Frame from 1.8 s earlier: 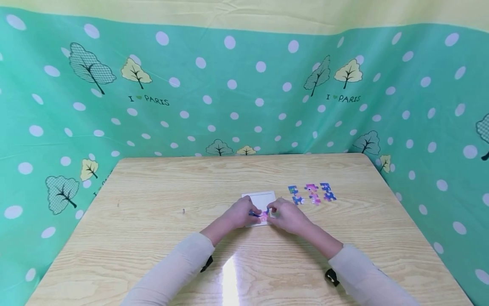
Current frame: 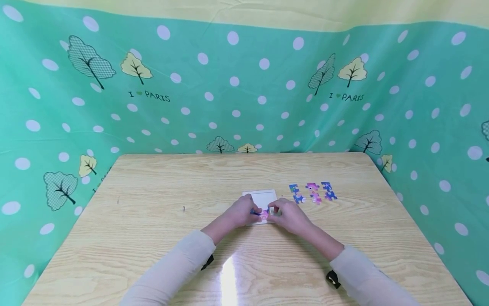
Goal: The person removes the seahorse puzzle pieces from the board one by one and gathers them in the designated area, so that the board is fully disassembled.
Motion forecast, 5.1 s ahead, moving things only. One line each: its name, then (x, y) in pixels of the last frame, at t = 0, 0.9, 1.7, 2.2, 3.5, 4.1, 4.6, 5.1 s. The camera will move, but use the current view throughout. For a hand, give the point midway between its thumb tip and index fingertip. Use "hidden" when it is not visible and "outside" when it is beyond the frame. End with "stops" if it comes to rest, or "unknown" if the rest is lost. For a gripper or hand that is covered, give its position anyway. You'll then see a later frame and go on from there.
blue and yellow puzzle piece: (271, 212) (271, 210) (271, 210) (272, 210) (273, 209) (277, 208) (283, 207) (292, 206)
right hand: (265, 215) (264, 213) (268, 211) (270, 211) (269, 211) (274, 205) (283, 205) (291, 204)

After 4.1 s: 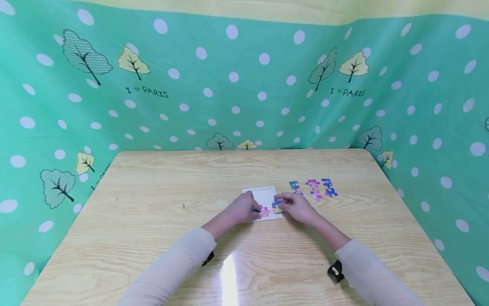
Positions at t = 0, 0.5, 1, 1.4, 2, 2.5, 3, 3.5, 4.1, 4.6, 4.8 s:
blue and yellow puzzle piece: (277, 206) (284, 204) (292, 204) (300, 203) (315, 204) (326, 206) (335, 206) stops
right hand: (274, 203) (283, 202) (291, 202) (299, 201) (315, 201) (326, 203) (336, 204) (338, 205) (338, 204) (327, 200) (315, 200)

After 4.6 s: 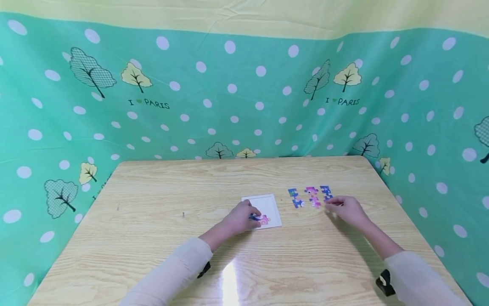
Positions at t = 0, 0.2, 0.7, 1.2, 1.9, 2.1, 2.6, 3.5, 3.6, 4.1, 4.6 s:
right hand: (325, 206) (314, 206) (290, 209) (278, 213) (269, 214) (267, 215) (264, 218) (262, 222) (262, 222) (262, 222) (263, 218)

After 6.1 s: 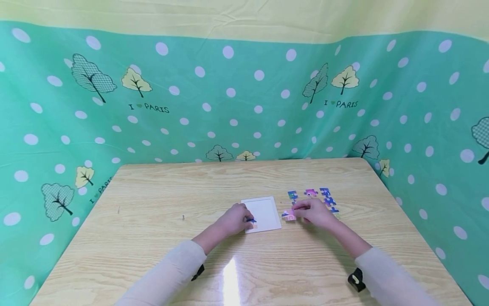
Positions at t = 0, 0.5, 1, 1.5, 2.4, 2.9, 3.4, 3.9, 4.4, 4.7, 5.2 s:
pink puzzle piece: (290, 216) (302, 217) (310, 217) (317, 217) stops
right hand: (291, 213) (304, 214) (312, 213) (319, 214) (321, 213) (318, 214) (319, 214) (319, 214) (318, 213) (312, 210) (295, 211)

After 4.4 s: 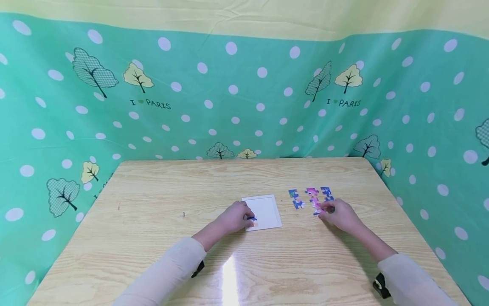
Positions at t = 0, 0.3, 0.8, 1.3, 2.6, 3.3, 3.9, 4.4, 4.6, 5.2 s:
right hand: (318, 212) (313, 209) (296, 210) (281, 212) (253, 221) stops

